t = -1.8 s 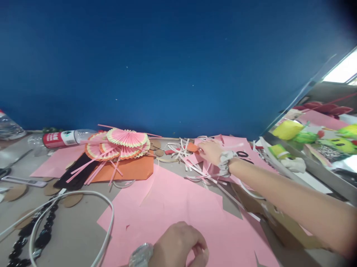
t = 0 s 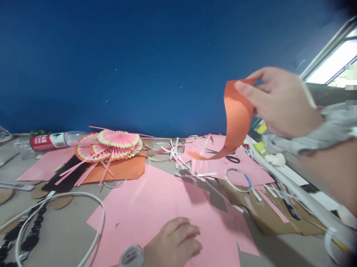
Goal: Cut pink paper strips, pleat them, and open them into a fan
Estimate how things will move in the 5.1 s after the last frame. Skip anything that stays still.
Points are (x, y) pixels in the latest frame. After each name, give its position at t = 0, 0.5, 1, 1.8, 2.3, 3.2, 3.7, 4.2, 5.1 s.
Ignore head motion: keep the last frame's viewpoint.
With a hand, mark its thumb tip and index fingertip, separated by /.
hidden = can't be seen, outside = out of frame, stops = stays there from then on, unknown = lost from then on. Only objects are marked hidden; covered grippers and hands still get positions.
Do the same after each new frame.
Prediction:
wide orange paper strip: (237, 128) (208, 137) (202, 143) stops
thin pink paper strip: hidden hidden hidden (164, 219) (178, 210) (214, 195) (208, 218) (183, 201) (176, 191)
left hand: outside/(201, 249) outside outside (172, 211)/(178, 216) (161, 199)/(165, 189) (174, 210)/(174, 227) (184, 226)/(181, 246) (170, 207)/(170, 224) (167, 202)/(170, 222)
right hand: (235, 84)/(235, 89) (226, 122)/(225, 118) (195, 168)/(193, 172) (180, 221)/(184, 227) (194, 206)/(191, 205) (229, 180)/(236, 186) (223, 192)/(223, 193) (212, 184)/(207, 184) (180, 231)/(168, 203)

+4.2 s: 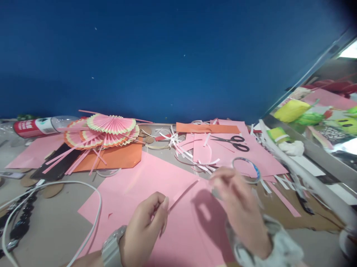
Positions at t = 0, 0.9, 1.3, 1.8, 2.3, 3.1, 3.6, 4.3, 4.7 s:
thin pink paper strip: (181, 193) (174, 182) (166, 180) (167, 180) (167, 184) (168, 181) (170, 183) stops
left hand: (167, 200)/(167, 216) (164, 194)/(166, 215) (163, 196)/(169, 205) (167, 198)/(171, 199) (168, 199)/(171, 202) (169, 201)/(176, 201) (169, 201)/(177, 205) (169, 200)/(172, 213) (169, 202)/(173, 213)
right hand: (217, 177)/(211, 176) (177, 225)/(164, 196) (177, 226)/(165, 191) (177, 225)/(167, 189) (183, 226)/(169, 194) (184, 221)/(168, 192) (185, 216)/(167, 193) (190, 221)/(167, 196) (192, 217)/(168, 196)

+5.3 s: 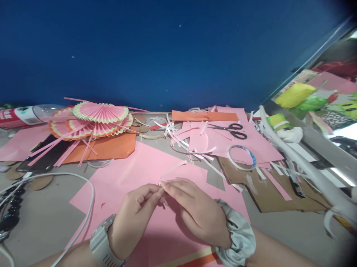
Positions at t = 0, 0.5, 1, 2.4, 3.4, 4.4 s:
thin pale yellow paper strip: (126, 171) (126, 171) (126, 171) (122, 178) (192, 173) (173, 172)
left hand: (161, 190)/(164, 200) (162, 188)/(165, 199) (162, 187)/(166, 197) outside (172, 202)/(174, 215) (166, 194)/(171, 208)
right hand: (183, 207)/(160, 184) (182, 205)/(161, 182) (183, 203)/(161, 180) (128, 174)/(126, 169) (183, 197)/(172, 193) (176, 203)/(166, 187)

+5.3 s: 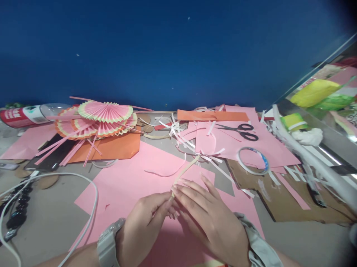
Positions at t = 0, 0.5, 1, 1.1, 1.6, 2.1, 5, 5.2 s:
thin pale yellow paper strip: (180, 177) (179, 177) (179, 176) (180, 177) (179, 178) (184, 182) outside (208, 253)
left hand: (173, 197)/(177, 214) (174, 197)/(179, 212) (174, 198)/(177, 215) (175, 199)/(178, 214) (174, 200)/(177, 215) (177, 204)/(179, 218) unknown
right hand: (184, 208)/(172, 191) (183, 208)/(172, 191) (185, 208)/(172, 192) (185, 208)/(172, 193) (185, 208)/(172, 192) (188, 209)/(175, 200) (227, 250)/(229, 254) (218, 244)/(234, 258)

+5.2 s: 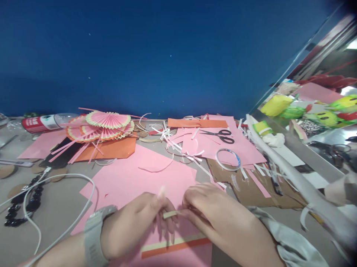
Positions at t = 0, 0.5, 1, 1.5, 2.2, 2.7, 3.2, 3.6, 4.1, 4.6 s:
thin pale yellow paper strip: (176, 213) (196, 212) (181, 206) (166, 197) (164, 194) stops
pink sheet with yellow and orange border: (178, 221) (193, 227) (194, 233) (188, 228) stops
left hand: (165, 192)/(180, 227) (167, 250)/(177, 229) (173, 247)/(182, 228) (159, 250)/(164, 202) (158, 225)/(165, 195) (160, 248)/(163, 194) (159, 245)/(162, 196) (161, 239)/(161, 197) (160, 238)/(160, 195) (160, 235)/(161, 193)
right hand: (184, 210)/(193, 217) (202, 207)/(212, 215) (189, 197)/(193, 205) (167, 192)/(174, 197) (167, 189)/(173, 195) stops

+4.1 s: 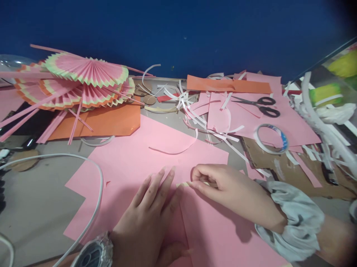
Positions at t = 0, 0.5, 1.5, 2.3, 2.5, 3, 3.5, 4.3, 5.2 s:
thin pale yellow paper strip: (189, 185) (188, 185) (188, 185) (191, 185) (191, 185) (196, 185) (210, 185) (208, 188) (203, 188)
right hand: (194, 180)/(202, 188) (194, 180)/(204, 188) (196, 181)/(204, 189) (200, 183)/(204, 189) (201, 183)/(204, 189) (204, 178)/(211, 190) (209, 166)/(207, 182) unknown

